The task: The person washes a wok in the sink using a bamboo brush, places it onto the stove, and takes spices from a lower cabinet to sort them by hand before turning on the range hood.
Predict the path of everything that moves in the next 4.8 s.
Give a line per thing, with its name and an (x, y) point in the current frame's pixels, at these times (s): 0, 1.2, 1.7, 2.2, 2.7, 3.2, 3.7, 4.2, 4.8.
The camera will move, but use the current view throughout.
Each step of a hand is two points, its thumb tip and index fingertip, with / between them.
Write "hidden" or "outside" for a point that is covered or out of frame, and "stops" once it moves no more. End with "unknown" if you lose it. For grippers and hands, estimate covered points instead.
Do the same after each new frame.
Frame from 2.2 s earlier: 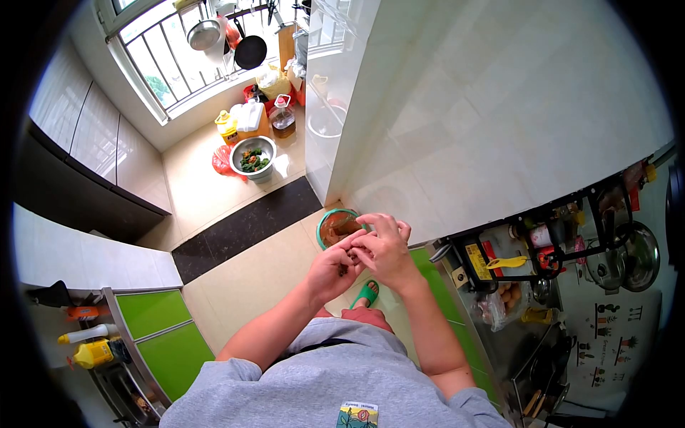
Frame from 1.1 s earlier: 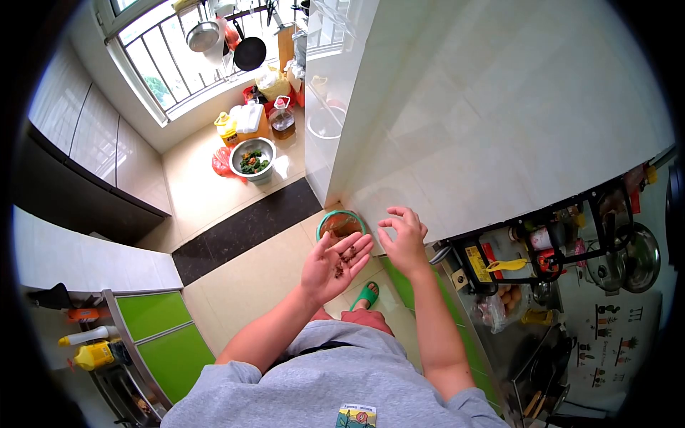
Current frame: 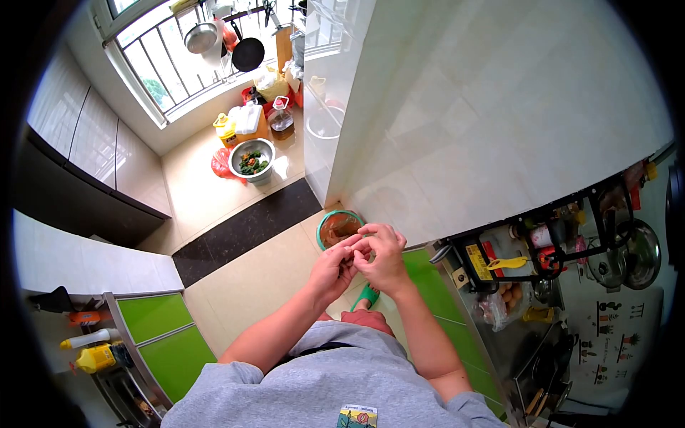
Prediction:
handful of brown dried spices: (346, 264) hidden (341, 265) (344, 268) (347, 272) (344, 262) (347, 259) stops
left hand: (348, 248)/(362, 237) (353, 248)/(359, 243) (344, 245)/(358, 241) (331, 233)/(371, 237) (330, 232)/(374, 244) (320, 228)/(363, 230) (319, 223)/(367, 224) (318, 224)/(363, 227) (353, 240)/(366, 221)
right hand: (358, 253)/(360, 250) (365, 254)/(366, 250) (387, 227)/(388, 226) (352, 256)/(350, 253) (356, 256)/(358, 253) (390, 223)/(391, 221) (359, 260)/(356, 257) (350, 264)/(351, 261) (362, 249)/(361, 242)

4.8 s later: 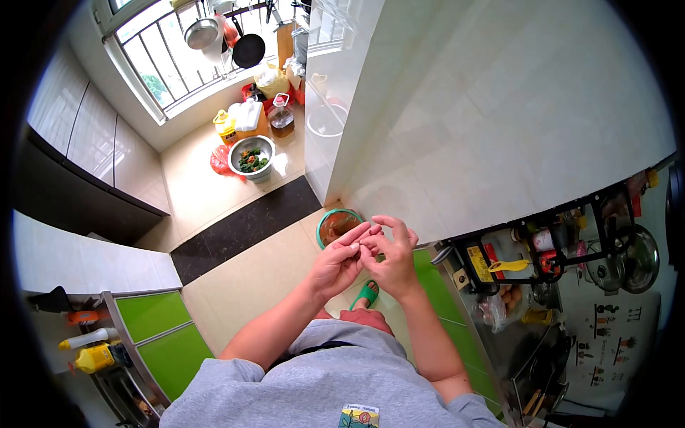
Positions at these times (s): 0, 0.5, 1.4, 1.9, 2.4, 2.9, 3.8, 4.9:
handful of brown dried spices: (349, 256) (347, 259) (348, 265) (341, 271) (342, 273) (344, 275) (342, 266) (337, 265)
left hand: (357, 242)/(370, 223) (344, 233)/(368, 225) (334, 229)/(371, 223) stops
right hand: (366, 252)/(366, 244) (385, 238)/(388, 235) (370, 270)/(355, 257) (372, 269)/(355, 258) (365, 261)/(365, 256) (360, 258)/(362, 257) (385, 224)/(388, 224) (375, 244)/(377, 241)

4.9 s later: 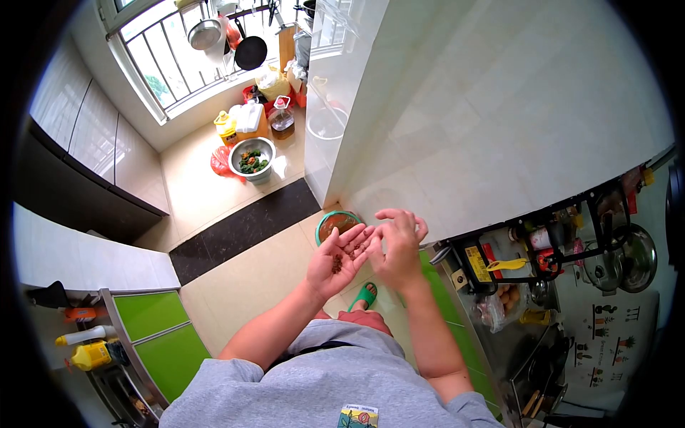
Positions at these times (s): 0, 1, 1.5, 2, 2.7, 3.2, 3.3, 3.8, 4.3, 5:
handful of brown dried spices: (338, 262) hidden hidden (480, 418) hidden hidden hidden hidden hidden (505, 414)
left hand: (335, 228)/(365, 226) (407, 271)/(419, 275) (473, 371)/(479, 370) (491, 411)/(492, 414) (526, 395)/(526, 401) unknown
right hand: (376, 240)/(378, 238) (435, 303)/(436, 299) (489, 402)/(495, 395) outside outside unknown

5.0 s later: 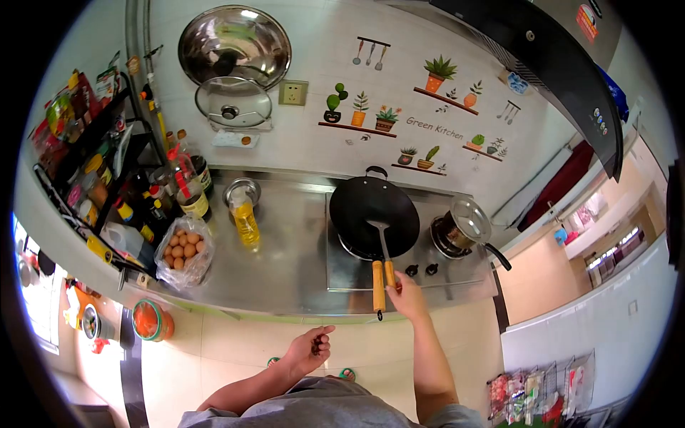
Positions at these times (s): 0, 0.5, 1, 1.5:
handful of brown dried spices: (316, 346) (299, 337) (310, 344) hidden
left hand: (323, 328)/(331, 329) (304, 320)/(311, 320) (310, 325)/(317, 324) (337, 322)/(344, 322)
right hand: (391, 287)/(398, 272) (412, 272)/(419, 270) (411, 271)/(416, 269) (385, 278)/(397, 269)

